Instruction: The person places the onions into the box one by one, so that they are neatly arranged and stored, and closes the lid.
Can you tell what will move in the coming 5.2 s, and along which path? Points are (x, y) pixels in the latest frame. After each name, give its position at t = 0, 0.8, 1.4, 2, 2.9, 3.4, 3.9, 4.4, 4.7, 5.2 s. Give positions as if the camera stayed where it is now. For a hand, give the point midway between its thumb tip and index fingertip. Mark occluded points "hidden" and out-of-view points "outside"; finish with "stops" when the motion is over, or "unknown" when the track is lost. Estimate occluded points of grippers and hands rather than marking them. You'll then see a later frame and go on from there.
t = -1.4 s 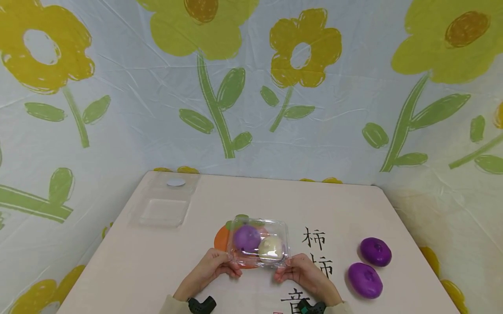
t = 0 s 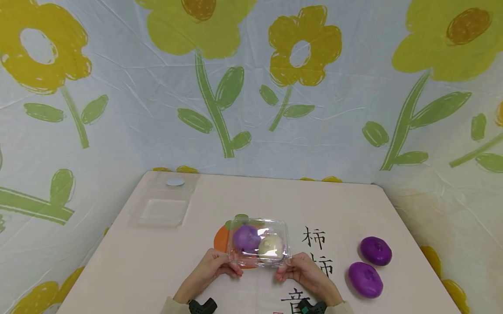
clear clamshell box holding a purple and a white onion: (258, 242) (258, 241) (258, 231) (259, 212) (257, 191) stops
left hand: (236, 266) (236, 263) (237, 249) (240, 228) (241, 202) (241, 198) (240, 199) (229, 215) (207, 228) (139, 230)
right hand: (285, 269) (284, 267) (282, 257) (280, 234) (278, 205) (278, 201) (280, 201) (295, 208) (277, 210) (225, 223)

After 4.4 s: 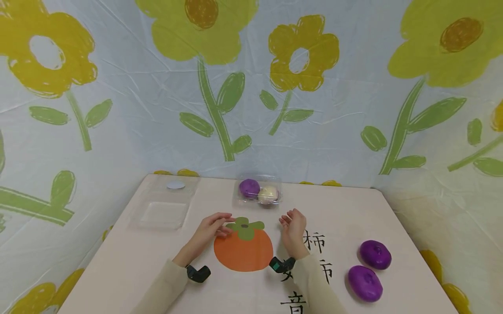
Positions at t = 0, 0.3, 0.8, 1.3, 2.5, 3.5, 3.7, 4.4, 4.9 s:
clear clamshell box with white oval label: (167, 203) (167, 203) (167, 203) (167, 203) (170, 212) (192, 238) (200, 242) (226, 249) (245, 251)
left hand: (229, 218) (207, 230) (140, 231) (116, 223) (125, 231) (153, 261) (159, 266) (188, 275) (212, 276)
right hand: (295, 211) (277, 212) (225, 225) (204, 219) (198, 228) (228, 260) (234, 269) (264, 275) (281, 274)

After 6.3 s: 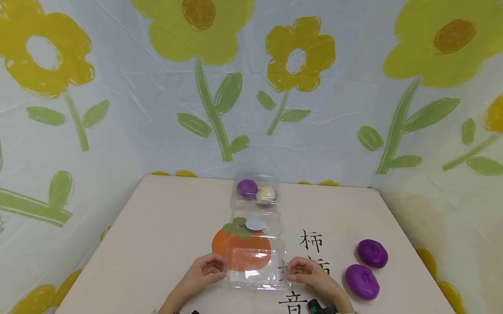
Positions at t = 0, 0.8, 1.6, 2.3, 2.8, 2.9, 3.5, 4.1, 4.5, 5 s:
purple onion: (362, 282) (362, 282) (362, 282) (361, 282) (359, 281) (357, 280) (344, 274) (330, 261) (322, 255) (310, 251)
right hand: (291, 277) (313, 258) (363, 266) (357, 274) (354, 279) (353, 278) (341, 272) (326, 259) (319, 252) (306, 248)

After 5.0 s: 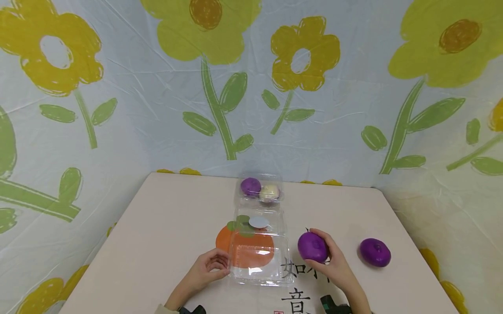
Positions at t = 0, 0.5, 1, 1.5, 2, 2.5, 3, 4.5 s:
purple onion: (313, 248) (294, 245) (270, 252) (252, 254) (247, 255) stops
right hand: (309, 246) (290, 245) (265, 252) (247, 254) (242, 255) (245, 258) (248, 255) (249, 255)

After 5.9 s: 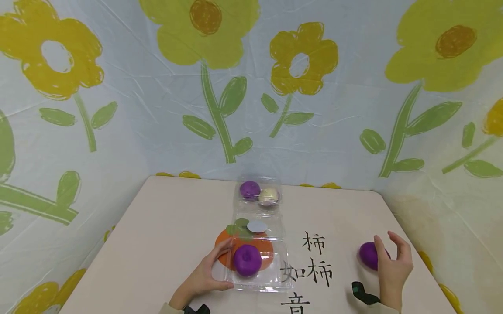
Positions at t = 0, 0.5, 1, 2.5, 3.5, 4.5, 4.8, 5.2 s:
dark purple onion: (373, 256) (374, 254) (372, 251) (323, 237) (283, 260) (273, 268) stops
right hand: (387, 235) (376, 250) (374, 248) (319, 235) (279, 261) (265, 268) (265, 264) (281, 247)

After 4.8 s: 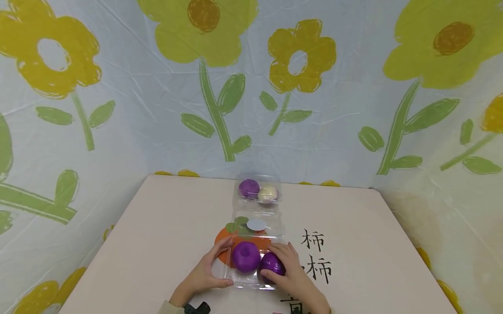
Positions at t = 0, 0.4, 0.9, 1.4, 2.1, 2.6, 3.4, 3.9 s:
clear clamshell box with white oval label: (257, 249) (257, 249) (257, 248) (257, 250) (257, 252) (258, 251) (257, 239) (258, 237)
right hand: (265, 261) (281, 244) (292, 237) (286, 243) (286, 244) (285, 244) (287, 222) (289, 209)

